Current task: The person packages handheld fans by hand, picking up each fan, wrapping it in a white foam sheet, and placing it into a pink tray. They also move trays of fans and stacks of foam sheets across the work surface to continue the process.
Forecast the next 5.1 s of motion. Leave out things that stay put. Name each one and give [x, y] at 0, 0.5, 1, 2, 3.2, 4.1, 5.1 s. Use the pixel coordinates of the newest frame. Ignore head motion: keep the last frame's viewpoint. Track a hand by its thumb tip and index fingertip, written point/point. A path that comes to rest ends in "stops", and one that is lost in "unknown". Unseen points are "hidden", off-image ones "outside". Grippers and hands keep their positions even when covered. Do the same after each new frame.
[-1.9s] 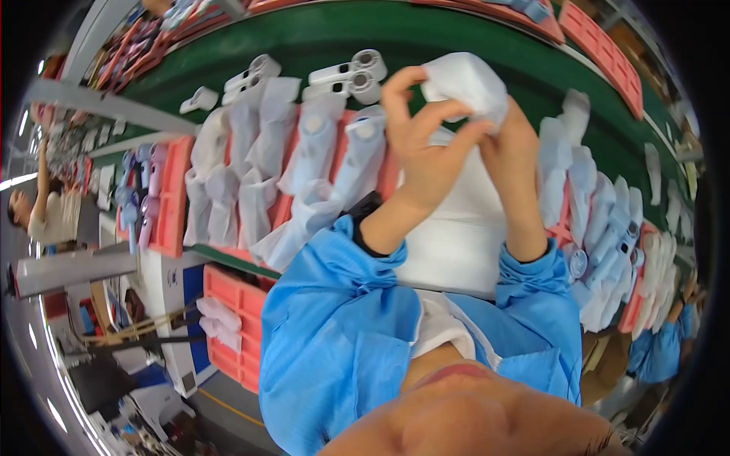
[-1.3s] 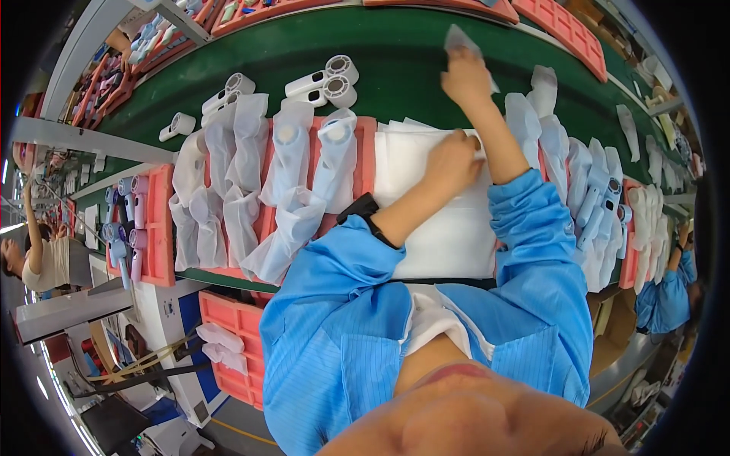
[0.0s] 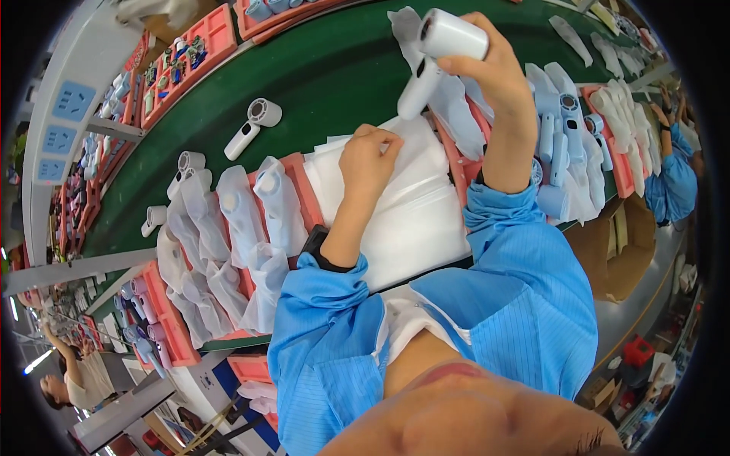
white handheld fan: [437, 57] [395, 80] [466, 69] hidden [309, 84] hidden [437, 39]
white handheld fan: [253, 127] [253, 127] [253, 127] [253, 127] [253, 127] [407, 37] [339, 98]
white foam sleeve: [394, 142] [393, 139] [399, 132] hidden [309, 82] hidden [437, 39]
white foam sleeve: hidden hidden hidden hidden hidden [400, 139] [334, 105]
left hand: [400, 144]/[394, 141] [411, 153]/[405, 146] [372, 127]/[371, 126] [375, 102]/[369, 100] [282, 117]/[267, 119] [405, 141]/[401, 139] [352, 123]/[339, 103]
right hand: [442, 57]/[449, 27] [393, 97]/[404, 70] [464, 82]/[464, 45] [347, 97]/[329, 75] [339, 108]/[351, 91] [422, 32]/[424, 3] [341, 110]/[326, 71]

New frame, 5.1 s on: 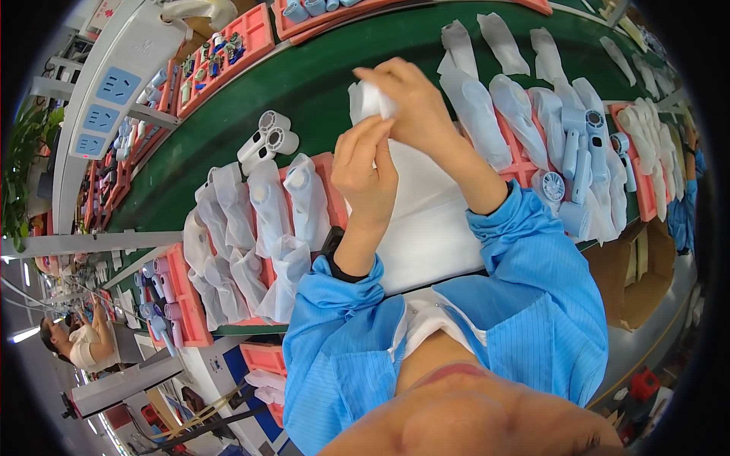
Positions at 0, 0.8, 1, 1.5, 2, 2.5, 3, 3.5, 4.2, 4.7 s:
white handheld fan: [372, 105] [328, 123] [332, 111] [408, 55] [462, 53] stops
white handheld fan: [271, 147] [271, 147] [271, 147] [271, 147] [300, 127] [453, 65] [375, 117] [369, 96] [304, 119] [342, 84]
white foam sleeve: [367, 112] [328, 123] [332, 111] [408, 51] [462, 53] stops
white foam sleeve: hidden hidden hidden hidden hidden [424, 145] [347, 128] [366, 100] [300, 120] [340, 84]
left hand: [383, 130]/[372, 110] [343, 136]/[315, 137] [324, 133]/[308, 137] [438, 157]/[428, 142] [438, 156]/[426, 141] [441, 155]/[435, 151] [326, 122]/[329, 117] [380, 132]/[365, 111] [319, 137]/[295, 134] [316, 124]/[304, 119]
right hand: [374, 116]/[361, 78] [368, 133]/[368, 103] [362, 146]/[370, 124] [388, 84]/[391, 65] [305, 131]/[300, 97] [460, 75]/[467, 30] [385, 139]/[356, 92] [368, 118]/[367, 66] [338, 130]/[340, 107] [365, 115]/[377, 98]

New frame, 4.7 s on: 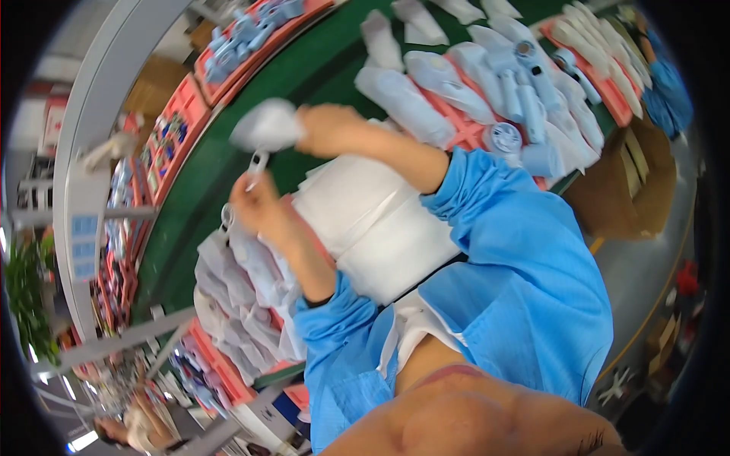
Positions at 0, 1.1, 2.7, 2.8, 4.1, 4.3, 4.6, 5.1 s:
white handheld fan: [271, 127] [308, 111] stops
white handheld fan: [258, 166] [301, 87] [193, 232] [206, 225] [226, 184] [269, 134] [309, 109] [309, 109]
white handheld fan: [229, 217] [229, 217] [229, 217] [229, 217] [229, 217] [229, 217] [265, 175] [301, 106]
white foam sleeve: [271, 127] [308, 111] stops
white foam sleeve: hidden [338, 159] [218, 211] [226, 209] [219, 194] [267, 137] [309, 109] [309, 109]
left hand: [261, 175]/[250, 174] [390, 152]/[381, 149] [288, 179]/[255, 169] [292, 184]/[257, 171] [260, 168]/[257, 169] [370, 152]/[359, 144] [386, 148]/[368, 140] [349, 148]/[346, 149]
right hand: [302, 147]/[308, 125] [343, 57]/[342, 19] [310, 184]/[279, 153] [317, 186]/[287, 161] [303, 136]/[301, 115] [316, 116]/[314, 93] [285, 175]/[270, 153] [366, 74]/[343, 36]

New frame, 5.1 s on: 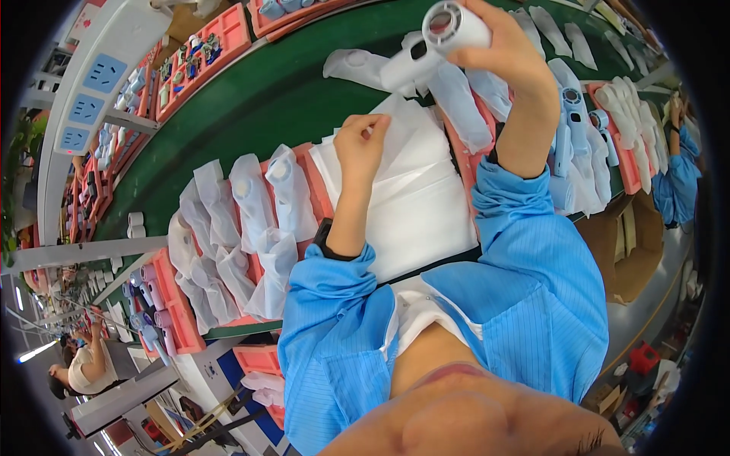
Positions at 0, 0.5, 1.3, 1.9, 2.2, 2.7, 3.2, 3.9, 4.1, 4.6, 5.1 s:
white handheld fan: [433, 46] [338, 103] [362, 62] [322, 106] [312, 117] [324, 162] [345, 85] [294, 103] [319, 96] [345, 118] [372, 59]
white foam sleeve: [394, 125] [322, 116] [352, 84] [323, 113] [311, 118] [319, 149] [352, 87] [296, 98] [316, 93] [334, 117] [364, 55]
white foam sleeve: hidden hidden hidden [349, 182] [355, 200] [365, 232] [377, 235] [394, 236] stops
left hand: [388, 121]/[384, 121] [309, 117]/[314, 114] [359, 119]/[344, 100] [314, 125]/[287, 120] [323, 127]/[308, 134] [264, 129]/[272, 133] [361, 200]/[360, 196] [312, 102]/[289, 99] [317, 94]/[303, 94] [269, 95]/[264, 100] [359, 104]/[341, 86]
right hand: [449, 57]/[439, 18] [349, 136]/[317, 94] [346, 104]/[343, 55] [346, 152]/[321, 115] [335, 133]/[328, 102] [338, 181]/[318, 151] [316, 83]/[310, 63] [292, 114]/[307, 84] [295, 116]/[314, 81] [312, 140]/[309, 106] [353, 76]/[357, 63]

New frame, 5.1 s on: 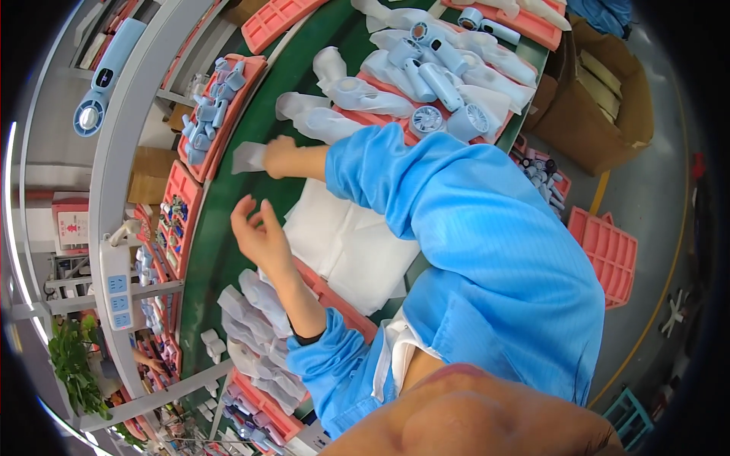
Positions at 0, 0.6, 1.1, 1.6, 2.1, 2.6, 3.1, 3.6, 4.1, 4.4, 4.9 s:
white handheld fan: [258, 157] [288, 138] [288, 138] [288, 138] [288, 138] [288, 138] [288, 138] [288, 138] [288, 138] [288, 138] hidden
white foam sleeve: [253, 157] [288, 138] [288, 138] [288, 138] [288, 138] [288, 138] [288, 138] [288, 138] [288, 138] [288, 138] hidden
pair of light blue fans: [443, 93] [445, 97] [422, 92] [257, 317] [254, 323] [253, 329] [255, 336] stops
light blue handheld fan: [436, 44] [427, 38] [468, 32] [332, 242] [316, 305] stops
light blue fan in foam sleeve: [428, 121] [428, 121] [428, 121] [428, 121] [428, 121] [431, 120] [415, 126] [411, 128] [412, 136] [423, 142] [437, 181]
left hand: [265, 199]/[248, 196] [450, 81]/[413, 67] [402, 71]/[395, 66] [244, 310]/[235, 296] [245, 326]/[237, 322] [247, 334]/[229, 336] [404, 168]/[394, 155] [402, 109]/[402, 107] [386, 112]/[391, 117] [390, 107]/[400, 118] [363, 142]/[363, 136]
right hand: [271, 167]/[268, 155] [430, 54]/[439, 44] [440, 16]/[439, 10] [338, 248]/[320, 206] [333, 317]/[315, 283] [432, 144]/[434, 103] [430, 154]/[433, 115] [435, 151]/[422, 127] [432, 158]/[426, 124] [441, 167]/[415, 129] [457, 208]/[408, 176]

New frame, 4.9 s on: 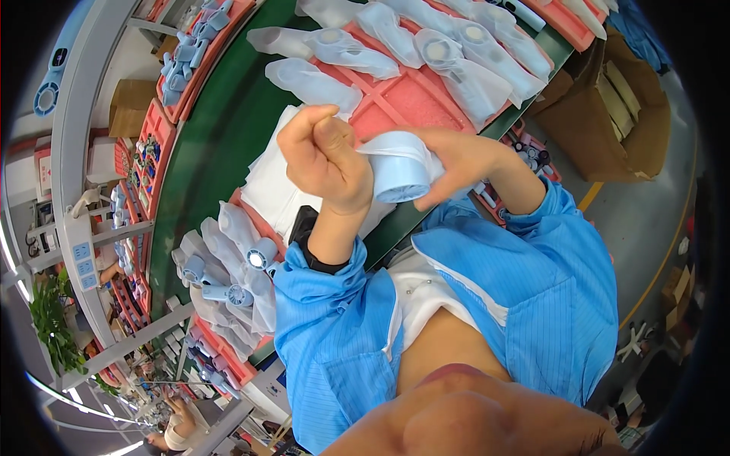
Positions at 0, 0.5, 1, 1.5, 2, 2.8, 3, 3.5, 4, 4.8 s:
white foam sleeve: [350, 211] [350, 211] [350, 211] [350, 211] [350, 211] [350, 211] [350, 211] [350, 211] [351, 210] [328, 200]
light blue fan in foam sleeve: [400, 166] [396, 121] [386, 125] [405, 169] [413, 96] [405, 108] stops
light blue handheld fan: [525, 15] [525, 15] [525, 15] [525, 15] [525, 15] outside outside [437, 194] [428, 153] [419, 113]
left hand: [323, 111]/[325, 104] [388, 149]/[364, 121] [395, 141]/[372, 135] [359, 147]/[354, 146] [313, 74]/[283, 67] [374, 33]/[361, 12] [377, 43]/[345, 14] [431, 229]/[430, 194] [341, 216]/[335, 210] [306, 210]/[301, 207]
right hand: [424, 193]/[377, 149] [414, 146]/[393, 90] [400, 156]/[396, 92] [409, 200]/[392, 109] [414, 107]/[413, 70] outside outside [446, 192]/[429, 140] [446, 166]/[442, 125] [436, 126]/[441, 95]

